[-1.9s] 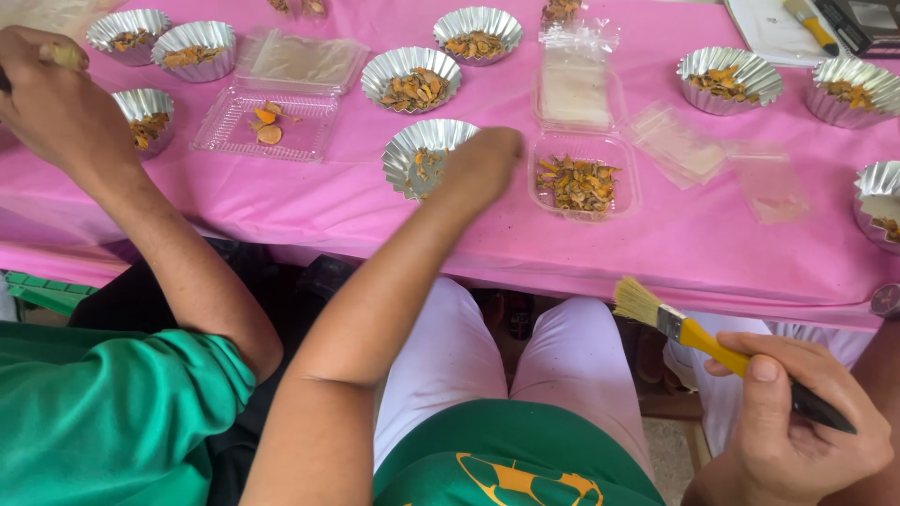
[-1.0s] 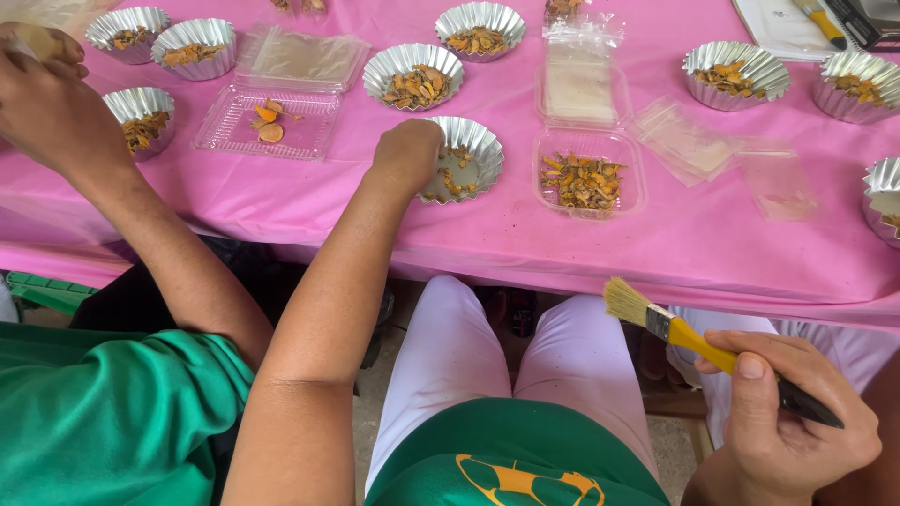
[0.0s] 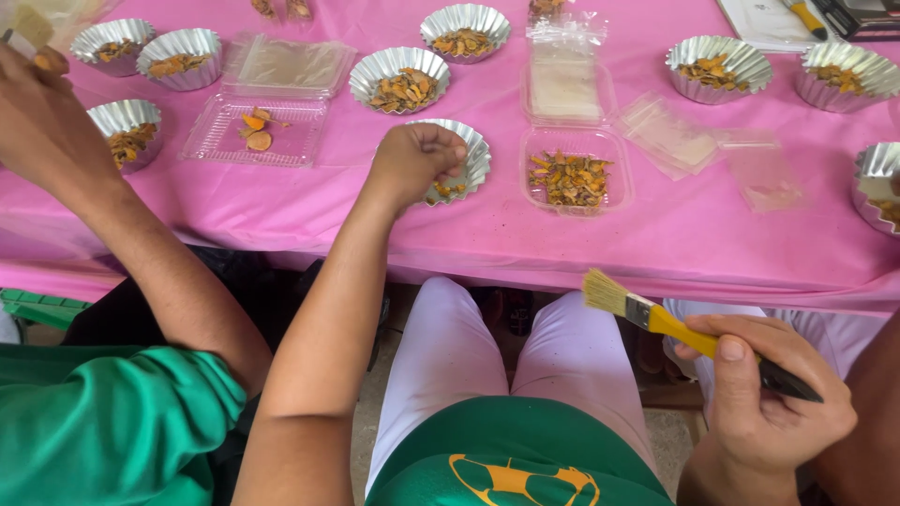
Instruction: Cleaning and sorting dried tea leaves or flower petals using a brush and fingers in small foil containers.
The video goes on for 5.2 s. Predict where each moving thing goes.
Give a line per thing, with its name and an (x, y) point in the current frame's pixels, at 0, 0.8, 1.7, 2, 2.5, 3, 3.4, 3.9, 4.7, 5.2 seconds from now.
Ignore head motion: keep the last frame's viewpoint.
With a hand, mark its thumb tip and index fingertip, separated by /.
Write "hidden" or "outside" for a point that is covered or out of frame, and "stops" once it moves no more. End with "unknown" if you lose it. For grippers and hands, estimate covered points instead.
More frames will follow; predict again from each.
yellow paintbrush with black handle tip: (688, 333) (670, 303) (653, 310) (624, 301) (644, 309) (623, 313) (617, 313) (665, 334) (653, 320) (673, 322)
small yellow-orange dried slice: hidden (560, 234) (571, 239) (587, 254) (598, 272) (610, 291) (605, 287) (583, 275) (552, 257) (550, 253)
left hand: (464, 153)/(465, 152) (556, 239)/(563, 207) (562, 248)/(561, 190) (577, 262)/(586, 202) (616, 285)/(657, 271) (601, 289)/(607, 274) (601, 294)/(606, 285) (549, 271)/(561, 272) (540, 259)/(547, 261) (540, 256)/(544, 261)
right hand: (727, 329)/(711, 322) (703, 307)/(686, 292) (681, 306)/(662, 302) (633, 288)/(633, 282) (622, 295)/(619, 291) (618, 295)/(616, 279) (613, 295)/(608, 277) (683, 354)/(678, 339) (655, 341)/(652, 330) (694, 352)/(685, 329)

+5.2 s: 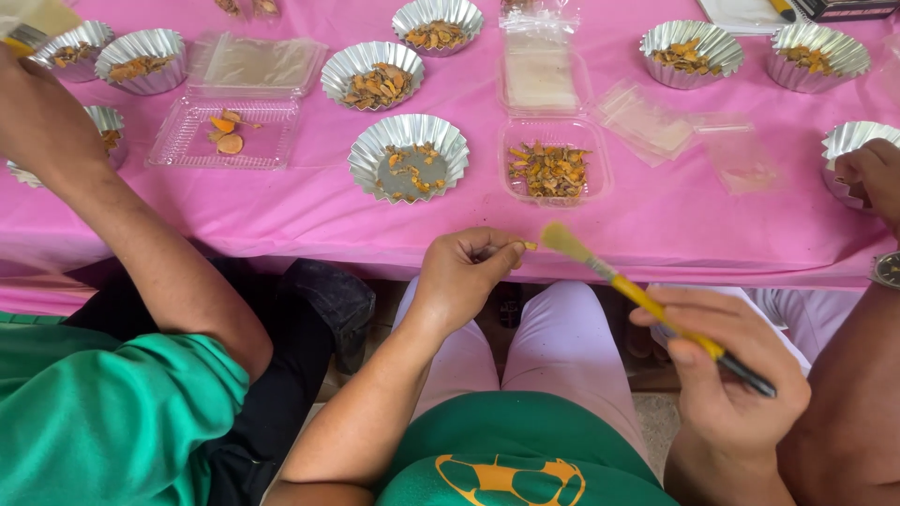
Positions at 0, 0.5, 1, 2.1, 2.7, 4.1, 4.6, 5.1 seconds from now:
yellow paintbrush with black handle tip: (652, 308) (592, 301) (585, 305) (676, 319) (689, 331) (640, 281) (615, 281) (601, 275)
small yellow-orange dried slice: (530, 245) (563, 275) (573, 280) hidden hidden hidden hidden hidden
small orange dried slice: hidden hidden hidden hidden hidden (480, 187) (519, 217) (516, 221)
left hand: (520, 248)/(525, 253) (557, 277)/(564, 268) (569, 288)/(574, 278) (549, 242)/(519, 259) (413, 147)/(429, 144) (478, 188)/(480, 157) (509, 221)/(506, 178) (520, 230)/(516, 183)
right hand: (673, 337)/(665, 314) (588, 297)/(582, 281) (584, 287)/(578, 283) (701, 304)/(680, 304) (716, 316)/(701, 311) (668, 289)/(657, 272) (629, 274)/(622, 280) (616, 271)/(607, 279)

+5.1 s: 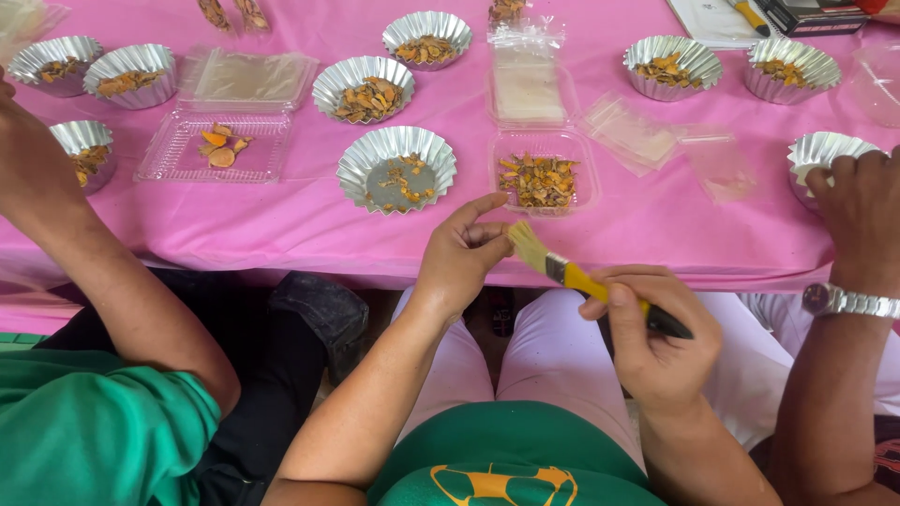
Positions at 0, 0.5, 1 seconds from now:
yellow paintbrush with black handle tip: (593, 287) (563, 295) (607, 298)
small orange dried slice: (509, 233) (548, 264) (592, 296)
left hand: (514, 243)/(508, 196) (546, 266)/(543, 205) (557, 286)/(566, 255)
right hand: (608, 283)/(599, 291) (564, 279)/(561, 255) (611, 291)/(596, 294)

